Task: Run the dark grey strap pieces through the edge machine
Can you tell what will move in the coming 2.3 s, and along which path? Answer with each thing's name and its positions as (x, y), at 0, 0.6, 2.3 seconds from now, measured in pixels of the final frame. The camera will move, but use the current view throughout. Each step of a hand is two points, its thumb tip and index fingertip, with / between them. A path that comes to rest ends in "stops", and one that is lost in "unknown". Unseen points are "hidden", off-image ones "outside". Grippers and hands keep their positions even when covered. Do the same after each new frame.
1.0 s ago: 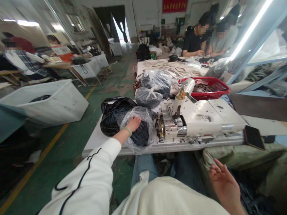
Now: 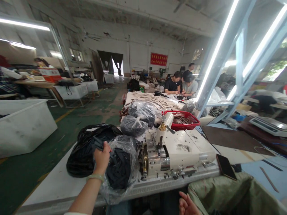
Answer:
small bunch of dark grey strap pieces: (102, 148) (141, 202) hidden
left hand: (107, 141)/(108, 149) (152, 190)/(150, 205) unknown
right hand: (183, 194)/(178, 193) (150, 175)/(146, 175) unknown

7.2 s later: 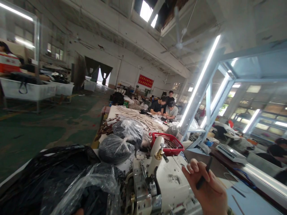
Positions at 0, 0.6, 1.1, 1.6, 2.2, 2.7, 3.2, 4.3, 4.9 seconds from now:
dark grey strap piece: (204, 173) (196, 167) (194, 117) (195, 184) outside outside (156, 200) hidden hidden
right hand: (210, 175)/(209, 182) (201, 167)/(198, 173) (198, 112)/(193, 120) (199, 186)/(196, 194) outside outside (155, 201)/(155, 211) unknown

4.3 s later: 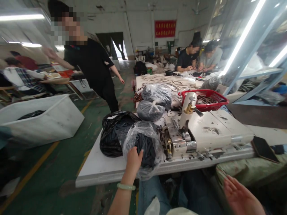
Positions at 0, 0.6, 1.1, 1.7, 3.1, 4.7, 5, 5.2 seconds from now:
bunch of dark grey strap pieces: hidden (142, 151) (140, 148) (141, 146) (134, 143) stops
left hand: (142, 149)/(140, 149) (144, 145)/(143, 143) (143, 141)/(143, 142) (146, 143)/(147, 144) (142, 142)/(141, 145) (138, 138)/(139, 139) (139, 139)/(141, 139) (140, 141)/(141, 141)

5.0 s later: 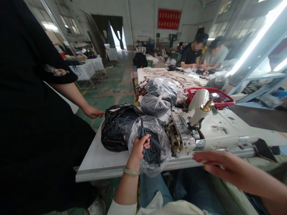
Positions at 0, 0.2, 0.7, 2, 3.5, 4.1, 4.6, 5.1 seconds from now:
bunch of dark grey strap pieces: (143, 137) (143, 138) (141, 141) (135, 154) (148, 149) stops
dark grey strap piece: (157, 144) (157, 146) (155, 150) (153, 160) (204, 146) (204, 146) (199, 140) (266, 171)
left hand: (149, 135)/(150, 136) (151, 137)/(151, 137) (149, 139)/(147, 142) (139, 147)/(141, 149) (150, 139)/(152, 139) (150, 139)/(152, 139) (150, 139)/(152, 139) (154, 141)/(155, 141)
right hand: (195, 162)/(188, 152) (161, 145)/(157, 146) (153, 148)/(152, 155) (149, 156)/(148, 158) (203, 144)/(198, 147) (203, 145)/(197, 143) (199, 139)/(197, 145) (276, 167)/(256, 163)

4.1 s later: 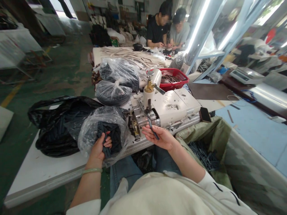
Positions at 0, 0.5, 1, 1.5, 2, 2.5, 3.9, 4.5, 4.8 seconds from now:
bunch of dark grey strap pieces: (106, 145) (105, 144) (104, 145) (124, 160) (117, 165) (114, 160) (115, 160) (117, 152) (115, 155)
dark grey strap piece: (152, 128) (150, 124) (197, 135) hidden hidden hidden hidden hidden hidden
dark grey strap piece: hidden hidden hidden (132, 145) (138, 143) (139, 145) (139, 149) (150, 124) (150, 122)
left hand: (106, 134)/(109, 133) (106, 134)/(109, 133) (107, 135)/(111, 134) (133, 153)/(135, 153) (128, 152)/(128, 151) (126, 152)/(123, 155) (127, 151)/(125, 151) (129, 144)/(125, 146) (126, 146)/(123, 148)
right hand: (152, 128)/(147, 127) (150, 123)/(150, 128) (202, 130)/(192, 130) (138, 137)/(135, 138) (149, 132)/(144, 136) (157, 132)/(144, 138) (143, 155)/(141, 141) (150, 124)/(151, 132) (149, 120)/(151, 127)

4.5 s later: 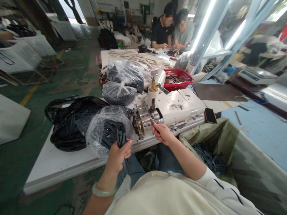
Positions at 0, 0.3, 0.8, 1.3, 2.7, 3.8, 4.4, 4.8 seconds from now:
bunch of dark grey strap pieces: (122, 148) (120, 151) (128, 151) (134, 152) (131, 160) (131, 160) (133, 158) (133, 157)
dark grey strap piece: (154, 123) (153, 121) (196, 126) (186, 136) (148, 146) (151, 143) stops
left hand: (134, 141)/(130, 142) (131, 143)/(127, 144) (137, 142)/(134, 143) (144, 143)/(141, 144) (142, 153)/(140, 151) (142, 151)/(141, 154) (145, 151)/(144, 151) (145, 151)/(141, 150)
right hand: (153, 123)/(154, 130) (153, 119)/(154, 125) (192, 129)/(189, 133) (188, 139)/(186, 136) (157, 139)/(157, 138) (156, 142)/(152, 139) (154, 135)/(157, 139) (153, 137)/(154, 142)

